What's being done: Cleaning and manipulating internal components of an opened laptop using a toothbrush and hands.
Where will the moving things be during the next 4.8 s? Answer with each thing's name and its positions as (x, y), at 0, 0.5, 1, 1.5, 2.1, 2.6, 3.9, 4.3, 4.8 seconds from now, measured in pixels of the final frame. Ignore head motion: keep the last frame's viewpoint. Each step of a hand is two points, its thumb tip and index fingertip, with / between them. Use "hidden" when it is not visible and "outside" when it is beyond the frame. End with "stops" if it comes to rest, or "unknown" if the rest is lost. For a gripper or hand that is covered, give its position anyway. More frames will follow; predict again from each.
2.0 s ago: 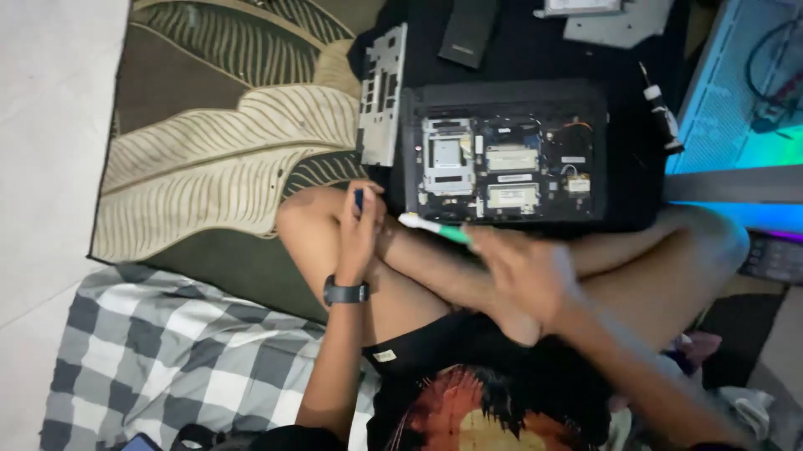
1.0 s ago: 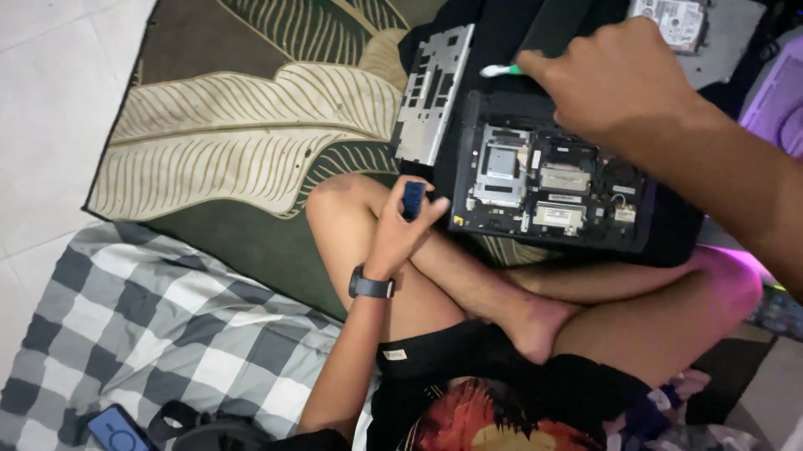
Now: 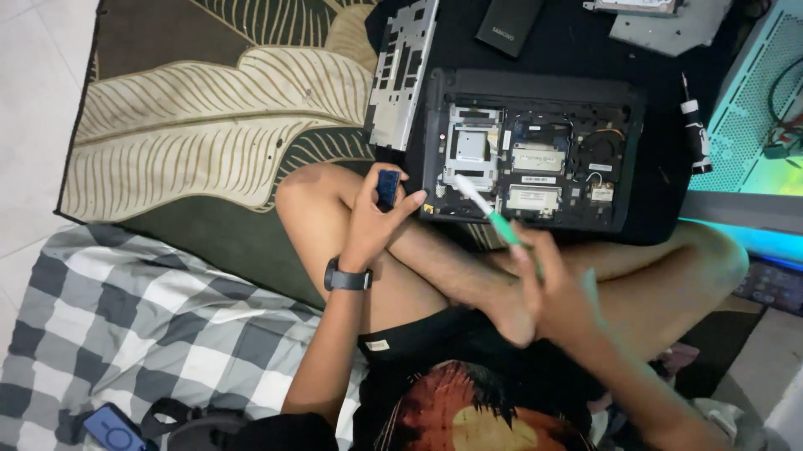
green and white toothbrush: (502, 227) (460, 251) (496, 230) (515, 236) (568, 226) (585, 242) (535, 257) (585, 231) (575, 220)
right hand: (519, 257)/(508, 238) (461, 279)/(474, 282) (492, 261)/(503, 248) (517, 269)/(522, 264) (563, 264)/(576, 257) (583, 275)/(595, 267) (545, 286)/(544, 285) (584, 260)/(586, 246) (580, 255)/(580, 226)

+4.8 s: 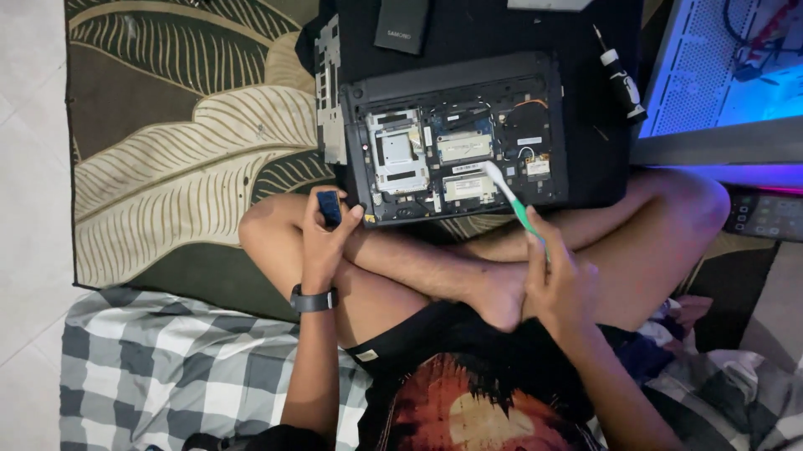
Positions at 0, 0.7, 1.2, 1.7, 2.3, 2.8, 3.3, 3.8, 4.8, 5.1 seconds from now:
green and white toothbrush: (519, 210) (468, 175) (414, 117) (472, 108) (606, 85) (438, 95) (562, 53) (605, 59) (572, 72) (556, 96)
right hand: (532, 244)/(524, 216) (489, 202)/(479, 181) (447, 115)/(441, 110) (503, 107)/(512, 106) (666, 89)/(665, 79) (482, 85)/(474, 84) (570, 78)/(561, 98) (609, 103)/(582, 116) (586, 104)/(580, 74) (577, 129)/(576, 96)

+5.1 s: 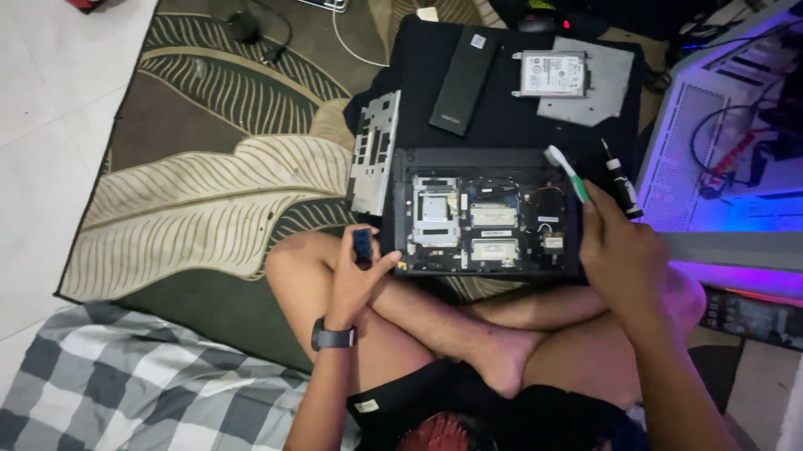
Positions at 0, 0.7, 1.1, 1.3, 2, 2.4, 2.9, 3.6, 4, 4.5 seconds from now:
green and white toothbrush: (577, 185) (424, 170) (413, 186) (415, 239) (437, 282) (492, 304) (453, 301) (607, 326) (623, 294) (607, 251)
blue RAM module: (363, 246) (360, 244) (362, 243) (359, 243) (355, 241) (361, 244) (356, 242) (348, 236) stops
left hand: (395, 258)/(375, 233) (400, 255)/(374, 231) (399, 255)/(375, 232) (395, 252)/(373, 231) (364, 235)/(370, 230) (395, 258)/(373, 231) (393, 253)/(370, 231) (356, 230)/(365, 227) stops
right hand: (593, 213)/(593, 188) (442, 192)/(437, 170) (436, 208)/(423, 181) (435, 259)/(420, 233) (469, 302)/(434, 280) (501, 330)/(499, 312) (470, 333)/(456, 313) (566, 334)/(579, 323) (573, 309)/(609, 310) (605, 270)/(607, 269)

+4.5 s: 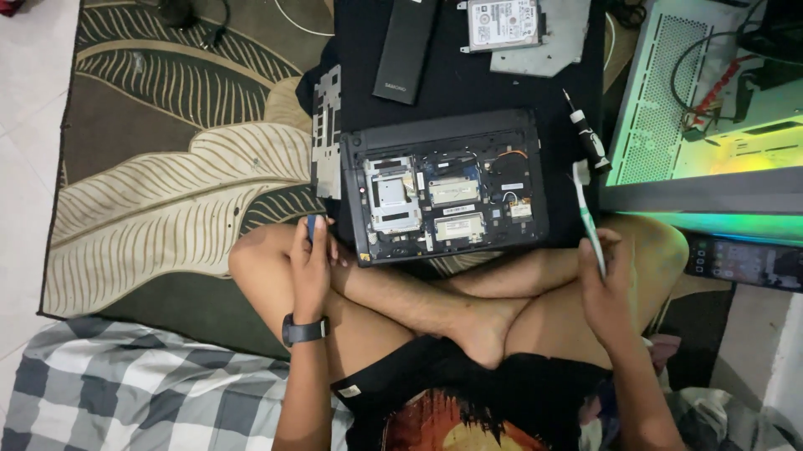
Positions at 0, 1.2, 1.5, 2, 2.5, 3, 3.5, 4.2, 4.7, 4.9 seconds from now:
green and white toothbrush: (588, 222) (512, 207) (477, 167) (450, 171) (449, 172) (523, 192) (476, 243) (573, 181) (559, 184) (559, 184)
blue RAM module: (311, 228) (324, 233) (325, 232) (327, 233) (327, 231) (324, 233) (326, 232) (314, 225) (285, 221) (348, 152)
left hand: (319, 222)/(332, 224) (357, 235)/(338, 222) (360, 238)/(340, 223) (360, 237)/(341, 223) (358, 237)/(339, 222) (355, 246)/(338, 222) (357, 247)/(339, 224) (317, 228)/(330, 216) (270, 222)/(285, 203) (354, 163)/(343, 128)
right hand: (586, 243)/(590, 241) (529, 235)/(525, 214) (481, 186)/(483, 163) (474, 168)/(464, 156) (474, 175)/(460, 146) (535, 213)/(537, 179) (507, 263)/(509, 249) (578, 196)/(595, 197) (618, 213)/(645, 203) (617, 252)/(623, 248)

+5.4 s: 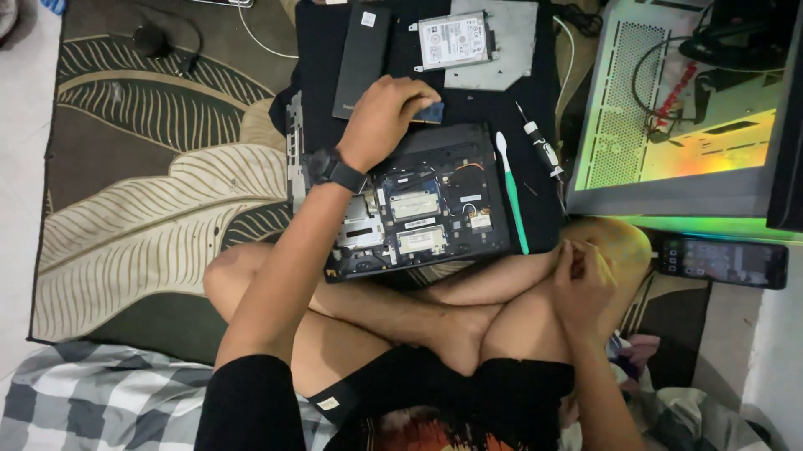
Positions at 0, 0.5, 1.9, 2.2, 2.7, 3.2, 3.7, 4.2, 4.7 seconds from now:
black and white screwdriver: (541, 145) (541, 145) (444, 334) (424, 334) (426, 335) (377, 310) (370, 313) (370, 313) (420, 328)
silver screwdriver bit: (518, 106) (518, 106) (468, 308) (436, 309) (434, 317) (499, 111) (459, 95) stops
dark screwdriver bit: (531, 190) (531, 190) (531, 190) (531, 190) (531, 190) hidden hidden hidden (496, 271)
left hand: (424, 103)/(433, 101) (400, 166)/(406, 152) (435, 325)/(443, 352) (418, 329)/(435, 321) (423, 324)/(435, 324) (380, 303)/(390, 297) (369, 296)/(380, 284) (368, 293)/(380, 284) (419, 332)/(431, 320)
right hand: (565, 248)/(568, 246) (580, 229)/(592, 221) (488, 298)/(486, 291) (456, 296)/(459, 244) (439, 317)/(436, 311) (508, 109)/(506, 97) (572, 126)/(576, 110) (538, 195)/(542, 184) (506, 275)/(498, 271)

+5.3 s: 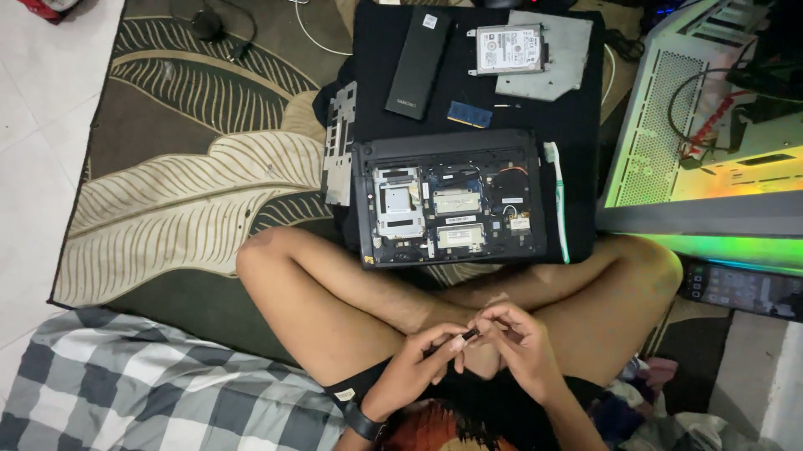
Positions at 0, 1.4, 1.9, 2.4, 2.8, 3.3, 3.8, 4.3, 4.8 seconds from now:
black and white screwdriver: (462, 338) (516, 323) (520, 316) (591, 210) (591, 170) (566, 182) (542, 182) stops
dark screwdriver bit: (479, 331) (478, 349) (481, 347) (523, 216) (529, 173) (515, 188) hidden hidden hidden
small silver metal bracket: (398, 199) (398, 201) (411, 188) (508, 222) (512, 192) (511, 203) (509, 199) (506, 201) hidden
left hand: (456, 344)/(471, 332) (392, 191)/(392, 181) (399, 187)/(395, 175) (491, 224)/(485, 211) (508, 189)/(506, 176) (506, 195)/(503, 186) (506, 193)/(502, 188) stops
right hand: (484, 328)/(478, 325) (521, 331)/(518, 302) (520, 323)/(528, 282) (552, 216)/(670, 198) (564, 173)/(653, 154) (550, 187)/(618, 163) (522, 190)/(567, 155) (520, 194)/(563, 162) (513, 198)/(562, 157)

